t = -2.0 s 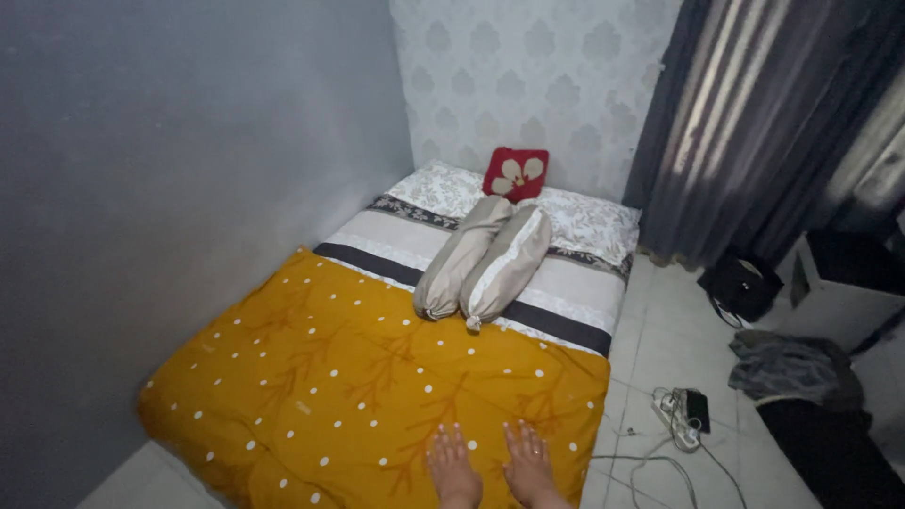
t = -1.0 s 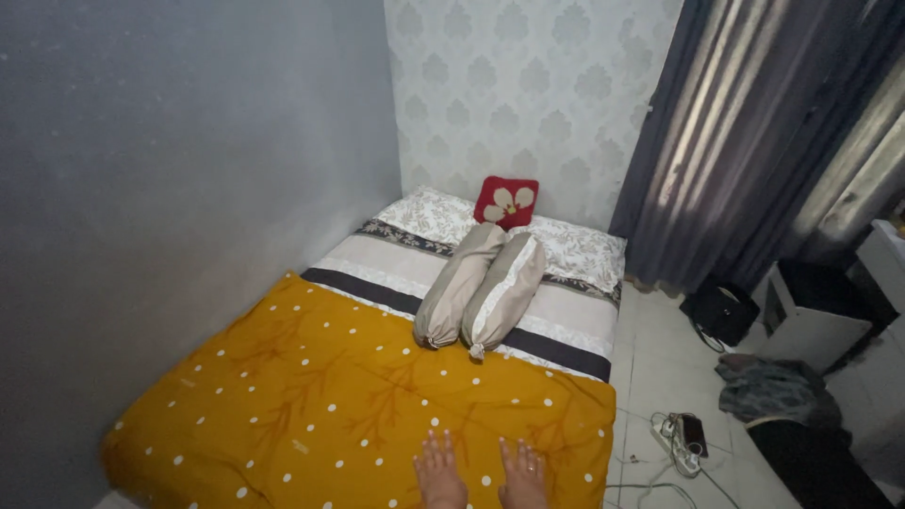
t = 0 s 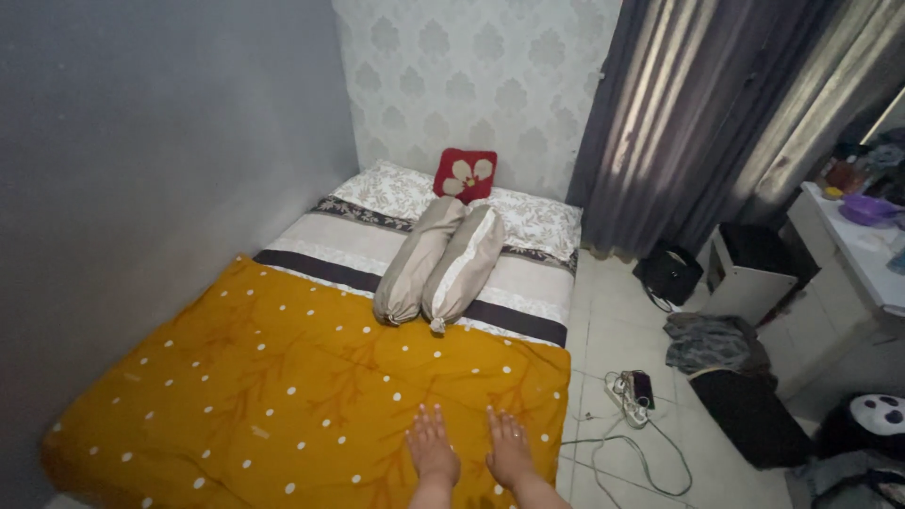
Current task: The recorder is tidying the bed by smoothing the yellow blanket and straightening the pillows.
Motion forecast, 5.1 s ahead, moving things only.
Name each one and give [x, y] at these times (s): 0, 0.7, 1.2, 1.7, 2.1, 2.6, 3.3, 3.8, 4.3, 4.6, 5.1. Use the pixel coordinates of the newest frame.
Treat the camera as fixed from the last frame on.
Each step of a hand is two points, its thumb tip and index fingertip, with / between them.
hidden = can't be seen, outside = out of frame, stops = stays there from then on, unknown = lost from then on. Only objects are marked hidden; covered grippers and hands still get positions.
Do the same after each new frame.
left hand: [447, 452]/[434, 408] [479, 468]/[465, 422] [487, 480]/[466, 433] [454, 507]/[432, 456] outside/[396, 482] outside outside outside outside outside outside
right hand: [488, 456]/[493, 407] [519, 476]/[522, 426] [526, 482]/[522, 430] [497, 498]/[490, 444] outside/[463, 480] outside outside outside outside outside outside

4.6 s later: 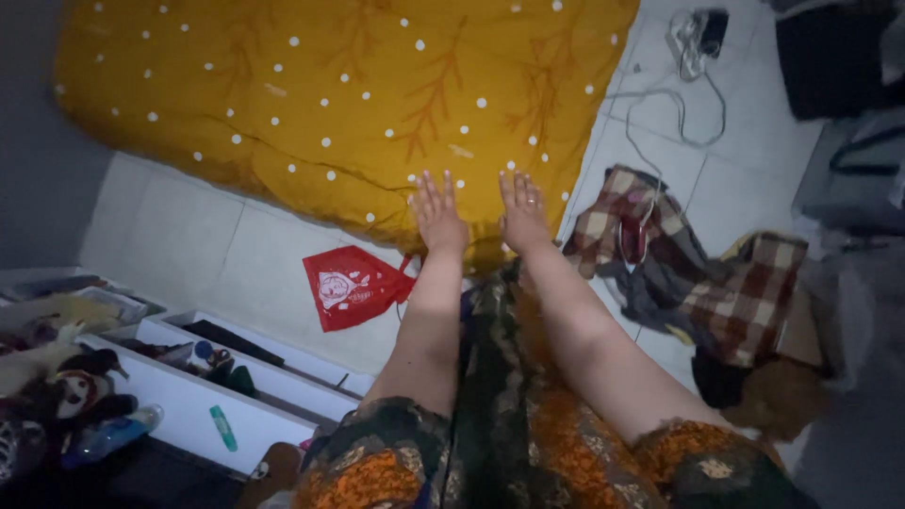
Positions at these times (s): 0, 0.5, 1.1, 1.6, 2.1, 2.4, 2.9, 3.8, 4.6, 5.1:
left hand: [453, 218]/[445, 172] [456, 203]/[441, 150] [467, 173]/[456, 119] [466, 172]/[457, 111] [467, 147]/[451, 91] [465, 142]/[451, 94] [534, 144]/[524, 94] [539, 144]/[525, 83] [486, 141]/[468, 91] [438, 145]/[413, 100]
right hand: [503, 218]/[505, 172] [511, 187]/[507, 140] [530, 156]/[524, 106] [532, 143]/[528, 96] [532, 128]/[523, 79] [529, 131]/[522, 80] [584, 146]/[594, 99] [588, 144]/[594, 88] [541, 122]/[530, 70] [487, 130]/[474, 77]

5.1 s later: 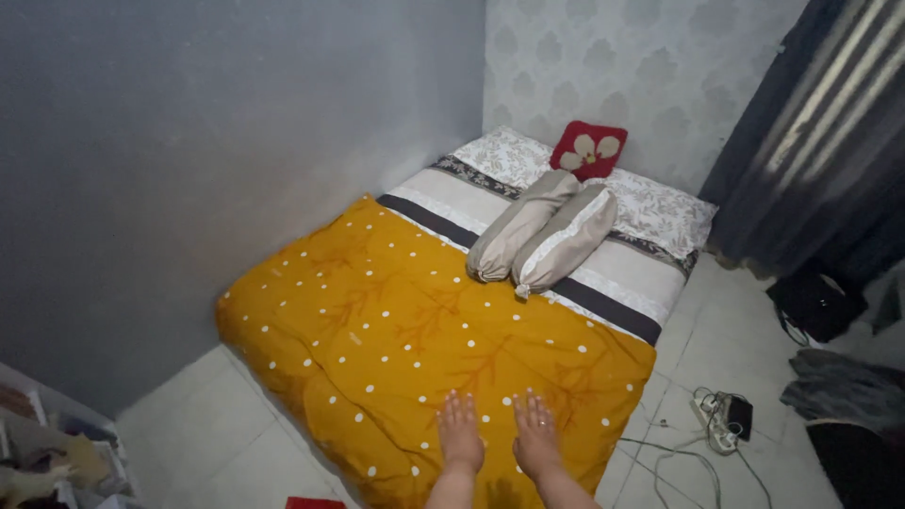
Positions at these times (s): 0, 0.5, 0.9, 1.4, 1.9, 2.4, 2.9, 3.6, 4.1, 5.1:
left hand: [474, 435]/[466, 393] [454, 424]/[454, 376] [444, 416]/[445, 375] [434, 426]/[435, 379] [432, 426]/[433, 379] [449, 425]/[448, 381] [494, 430]/[495, 382] [539, 437]/[533, 387] [554, 445]/[552, 397] [516, 444]/[515, 402]
right hand: [519, 438]/[517, 392] [500, 429]/[501, 385] [485, 426]/[490, 384] [475, 430]/[481, 388] [478, 435]/[482, 389] [489, 436]/[496, 391] [535, 439]/[542, 394] [569, 444]/[576, 399] [591, 453]/[600, 406] [562, 455]/[566, 408]

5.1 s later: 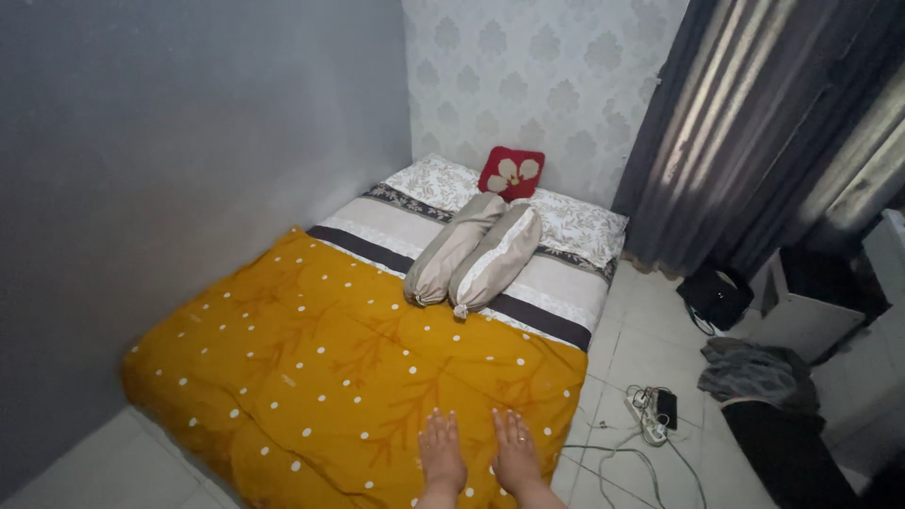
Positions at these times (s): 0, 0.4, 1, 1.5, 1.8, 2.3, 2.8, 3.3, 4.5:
left hand: [452, 453]/[449, 411] [434, 444]/[429, 400] [416, 439]/[411, 393] [431, 441]/[428, 394] [465, 449]/[463, 399] [479, 469]/[479, 419] [449, 506]/[440, 453] [400, 505]/[386, 456] [327, 459]/[312, 419]
right hand: [498, 457]/[498, 409] [477, 449]/[476, 404] [455, 441]/[458, 395] [470, 443]/[475, 401] [504, 454]/[510, 407] [524, 470]/[526, 422] [487, 499]/[491, 446] [437, 499]/[434, 445] [360, 453]/[364, 403]

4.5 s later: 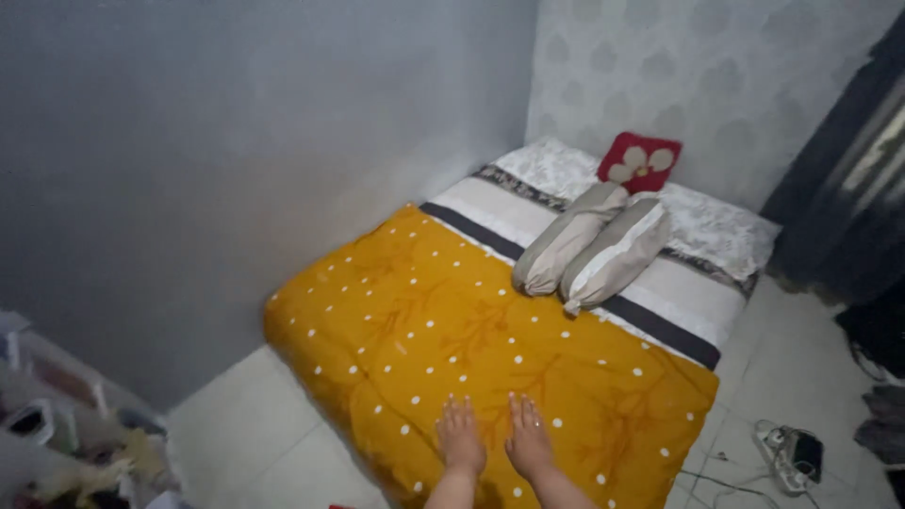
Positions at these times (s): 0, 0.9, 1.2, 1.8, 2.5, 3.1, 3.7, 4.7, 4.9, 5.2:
left hand: [477, 440]/[463, 398] [592, 416]/[594, 374] [619, 427]/[617, 380] [629, 435]/[634, 395] [618, 452]/[619, 411] [584, 486]/[583, 433] [573, 503]/[578, 454] outside/[579, 455] outside/[593, 466] outside/[623, 479]
right hand: [508, 440]/[515, 393] [634, 424]/[650, 382] [649, 427]/[670, 389] [668, 443]/[687, 401] [664, 457]/[671, 412] [628, 484]/[634, 432] [627, 508]/[635, 456] outside/[643, 462] outside/[656, 476] outside/[687, 492]

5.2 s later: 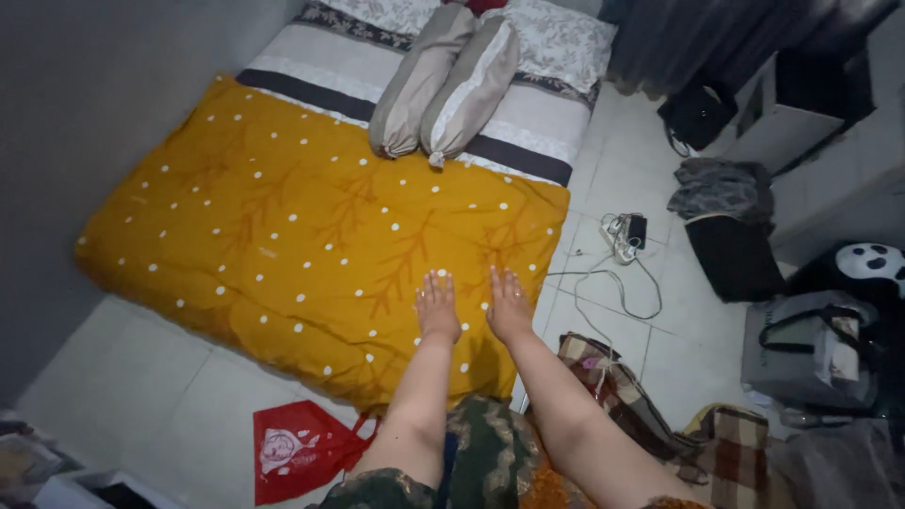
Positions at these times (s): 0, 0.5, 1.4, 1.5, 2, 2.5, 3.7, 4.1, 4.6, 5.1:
left hand: [448, 316]/[448, 274] [477, 312]/[469, 271] [415, 319]/[406, 280] [405, 321]/[396, 282] [355, 311]/[344, 268] [318, 289]/[302, 247] [338, 260]/[335, 217] [376, 248]/[370, 208] [420, 233]/[412, 192] [440, 241]/[429, 197]
right hand: [490, 309]/[495, 266] [513, 305]/[517, 263] [451, 303]/[450, 262] [442, 307]/[440, 266] [397, 294]/[390, 254] [362, 273]/[353, 231] [388, 241]/[382, 200] [416, 238]/[415, 197] [447, 233]/[449, 190] [471, 234]/[472, 192]

